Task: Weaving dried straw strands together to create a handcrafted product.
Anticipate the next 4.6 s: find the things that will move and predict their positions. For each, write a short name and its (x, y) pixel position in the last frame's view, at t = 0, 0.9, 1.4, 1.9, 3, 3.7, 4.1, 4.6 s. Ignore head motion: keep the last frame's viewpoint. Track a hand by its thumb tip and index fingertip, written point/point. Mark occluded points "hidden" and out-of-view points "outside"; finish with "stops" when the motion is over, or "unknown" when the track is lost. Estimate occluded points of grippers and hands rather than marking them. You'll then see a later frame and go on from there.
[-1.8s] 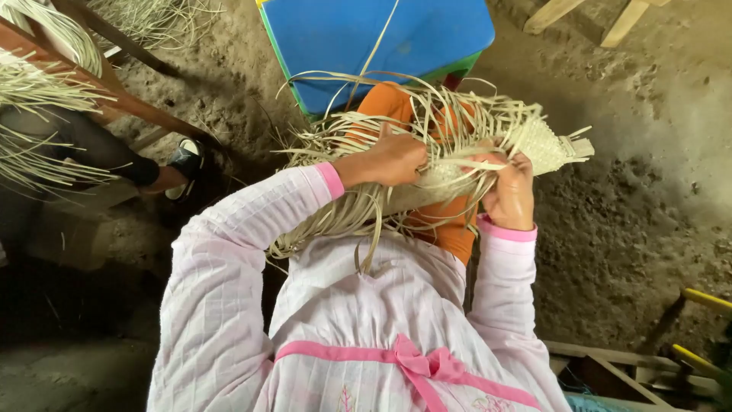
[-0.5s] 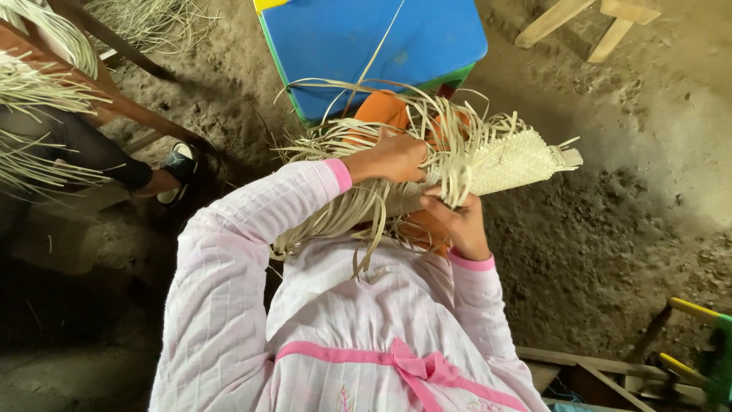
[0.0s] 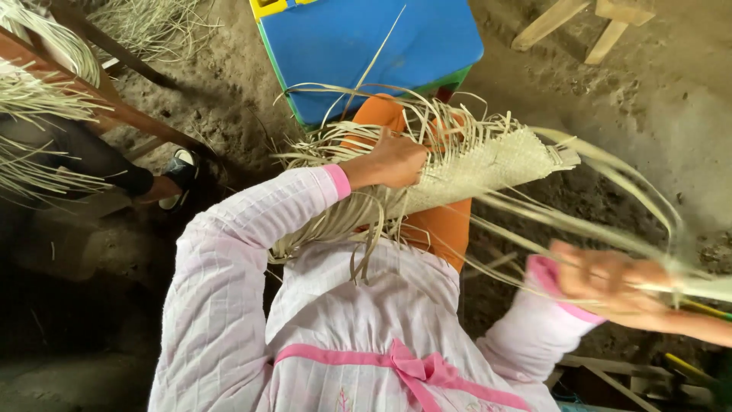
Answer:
left hand: (412, 176)/(406, 177) (421, 163)/(413, 167) (453, 123)/(437, 130) unknown
right hand: (669, 312)/(642, 277) (576, 210)/(573, 208) (409, 202)/(404, 195) (409, 205)/(412, 194) (435, 179)/(432, 174) (411, 215)/(422, 211) (433, 207)/(447, 212) (424, 172)/(433, 181)

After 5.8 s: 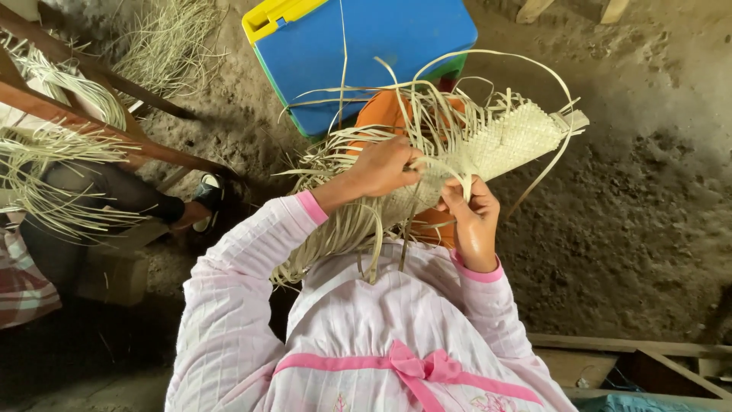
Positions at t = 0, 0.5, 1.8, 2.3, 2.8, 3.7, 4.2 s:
left hand: (416, 172)/(413, 174) (417, 163)/(412, 160) (428, 152)/(421, 153) outside outside (374, 160)/(372, 164) (381, 166)/(377, 171)
right hand: (442, 189)/(447, 185) (423, 164)/(428, 167) (417, 198)/(427, 195) (489, 283)/(490, 182) (622, 242)/(605, 254) (418, 190)/(417, 187) (389, 211)/(387, 208)

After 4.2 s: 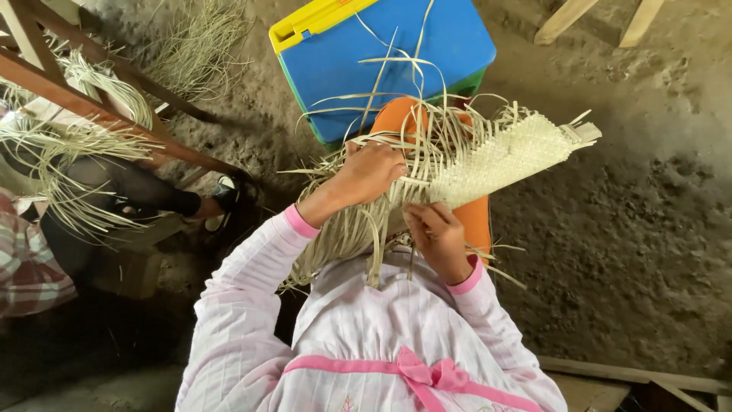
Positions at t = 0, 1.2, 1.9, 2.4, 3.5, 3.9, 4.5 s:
left hand: (400, 169)/(396, 174) (399, 171)/(392, 174) (400, 167)/(393, 180) (407, 174)/(398, 179) (406, 169)/(393, 184) (394, 177)/(386, 186) (405, 176)/(396, 184)
right hand: (407, 211)/(405, 209) (411, 154)/(417, 154) (404, 186)/(399, 190) (448, 253)/(442, 240) (407, 198)/(406, 199) (459, 142)/(460, 145) (421, 174)/(422, 175)

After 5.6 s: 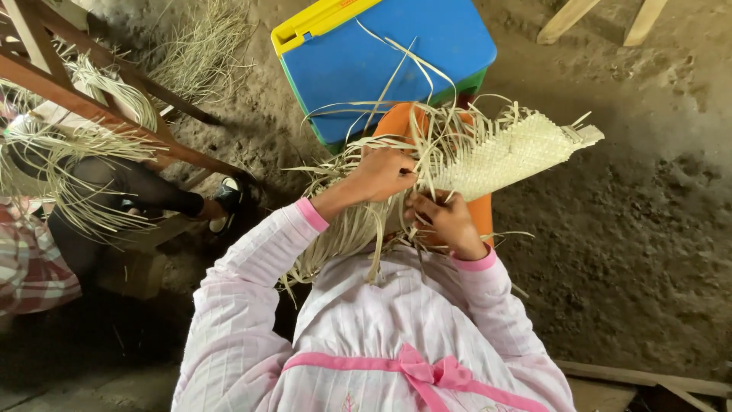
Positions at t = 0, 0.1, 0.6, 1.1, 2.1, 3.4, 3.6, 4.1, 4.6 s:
left hand: (411, 172)/(397, 183) (410, 182)/(392, 191) (407, 184)/(396, 185) (413, 174)/(399, 186) (417, 182)/(399, 190) (421, 174)/(400, 183) stops
right hand: (408, 195)/(408, 203) (425, 184)/(420, 189) (426, 175)/(429, 178) (417, 205)/(424, 208) (427, 188)/(426, 193) (434, 188)/(438, 187) (422, 201)/(427, 202) (437, 188)/(446, 182) (416, 203)/(424, 199)

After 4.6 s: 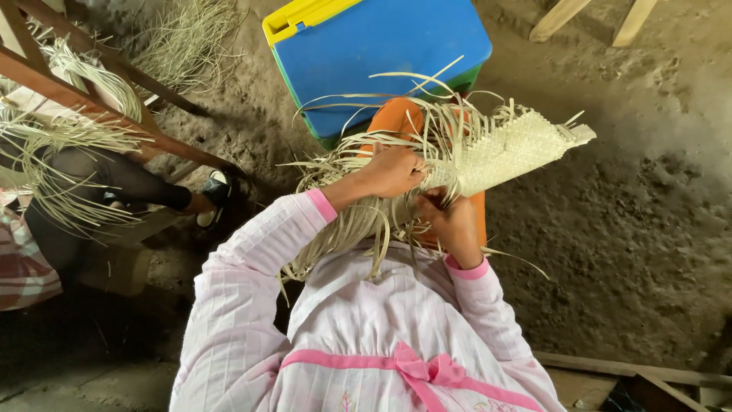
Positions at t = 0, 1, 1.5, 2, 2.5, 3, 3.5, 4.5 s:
left hand: (420, 172)/(407, 182) (461, 160)/(457, 156) outside (421, 108)/(413, 127) (393, 178)/(397, 168) (405, 162)/(403, 166) (405, 167)/(409, 167) (412, 167)/(416, 164)
right hand: (413, 201)/(420, 197) (454, 192)/(458, 192) (512, 216)/(572, 204) (542, 194)/(586, 178) (443, 175)/(442, 167) (426, 175)/(422, 169) (406, 194)/(412, 183) (437, 197)/(444, 199)

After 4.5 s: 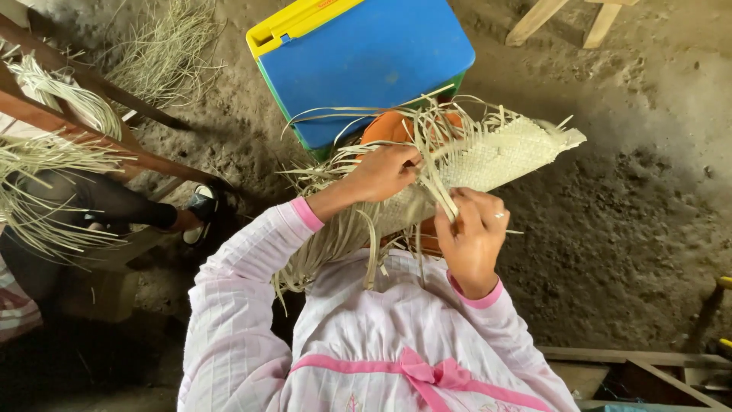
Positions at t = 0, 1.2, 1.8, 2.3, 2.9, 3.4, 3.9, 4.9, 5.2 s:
left hand: (412, 173)/(415, 170) (425, 177)/(416, 177) (418, 180)/(419, 170) (420, 187)/(428, 177) (423, 171)/(425, 168) (445, 70)/(444, 74) (361, 4)/outside (389, 177)/(384, 176) (388, 187)/(385, 183)
right hand: (442, 202)/(450, 205) (428, 216)/(441, 218) (427, 204)/(430, 198) (424, 218)/(436, 211) (425, 202)/(433, 197) (442, 283)/(442, 260) unknown

